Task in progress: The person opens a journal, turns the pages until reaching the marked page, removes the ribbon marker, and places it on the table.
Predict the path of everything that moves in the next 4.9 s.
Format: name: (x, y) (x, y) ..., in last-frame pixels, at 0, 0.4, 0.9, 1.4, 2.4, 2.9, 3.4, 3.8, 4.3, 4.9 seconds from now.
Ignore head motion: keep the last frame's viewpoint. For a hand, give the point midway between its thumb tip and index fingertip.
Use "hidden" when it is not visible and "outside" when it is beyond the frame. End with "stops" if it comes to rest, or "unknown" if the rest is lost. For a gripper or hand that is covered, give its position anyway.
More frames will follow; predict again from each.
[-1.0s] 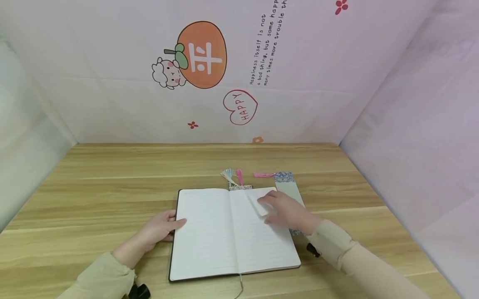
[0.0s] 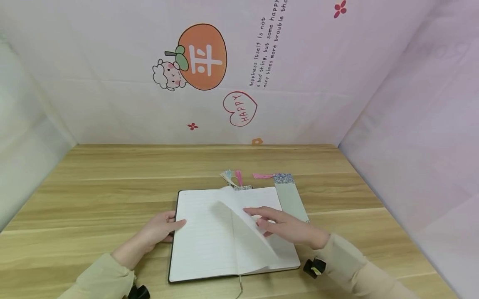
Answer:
right hand: (254, 217) (237, 229) (230, 245) (228, 247) (258, 208) (259, 203) (259, 205) (260, 210) (265, 198) (263, 199)

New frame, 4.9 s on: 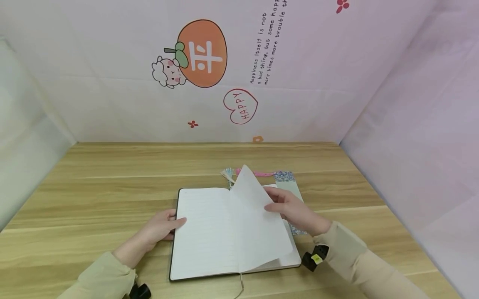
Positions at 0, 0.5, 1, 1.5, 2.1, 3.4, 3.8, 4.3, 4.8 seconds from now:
right hand: (264, 198) (243, 203) (225, 232) unknown

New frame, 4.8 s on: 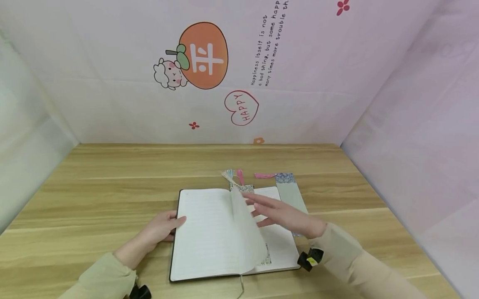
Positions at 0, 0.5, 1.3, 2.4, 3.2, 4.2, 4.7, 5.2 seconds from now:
cream bookmark with white tassel: (245, 190) (245, 190) (245, 190) (249, 225) (248, 224) (280, 197) (310, 193) (319, 198)
right hand: (252, 201) (229, 238) (243, 209) (258, 204) (256, 203) (290, 178) (318, 176) (325, 182)

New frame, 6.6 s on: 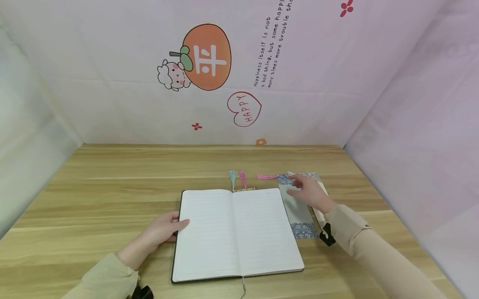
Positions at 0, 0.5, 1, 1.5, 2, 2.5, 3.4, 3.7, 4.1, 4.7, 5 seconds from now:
right hand: (294, 184) (267, 197) (267, 204) (266, 205) (267, 208) (268, 214) (246, 223) (232, 242) (230, 255) (253, 218) (263, 214)

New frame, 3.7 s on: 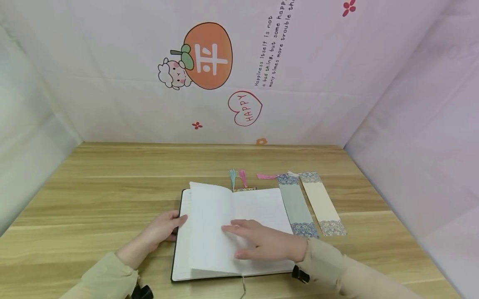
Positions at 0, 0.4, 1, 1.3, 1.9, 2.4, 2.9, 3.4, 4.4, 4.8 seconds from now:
right hand: (233, 242) (230, 255) (254, 218) (264, 214) (269, 205) (268, 206) (267, 209) (269, 218) (265, 210) (251, 215)

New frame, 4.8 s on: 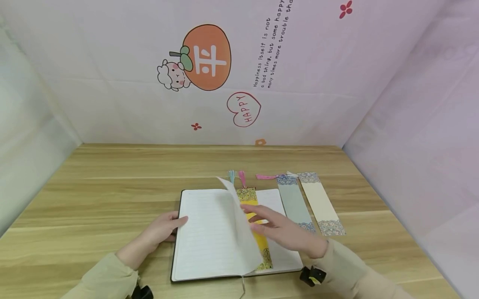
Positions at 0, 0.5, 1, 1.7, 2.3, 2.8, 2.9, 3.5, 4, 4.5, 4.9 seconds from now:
yellow bookmark with blue tassel: (255, 227) (255, 227) (255, 227) (255, 227) (255, 227) (251, 228) (251, 228) (250, 228) (256, 221) (297, 188) (333, 188)
right hand: (250, 215) (227, 249) (226, 258) (263, 198) (267, 202) (255, 206) (254, 206) (256, 204) (262, 194) (305, 167) (341, 168)

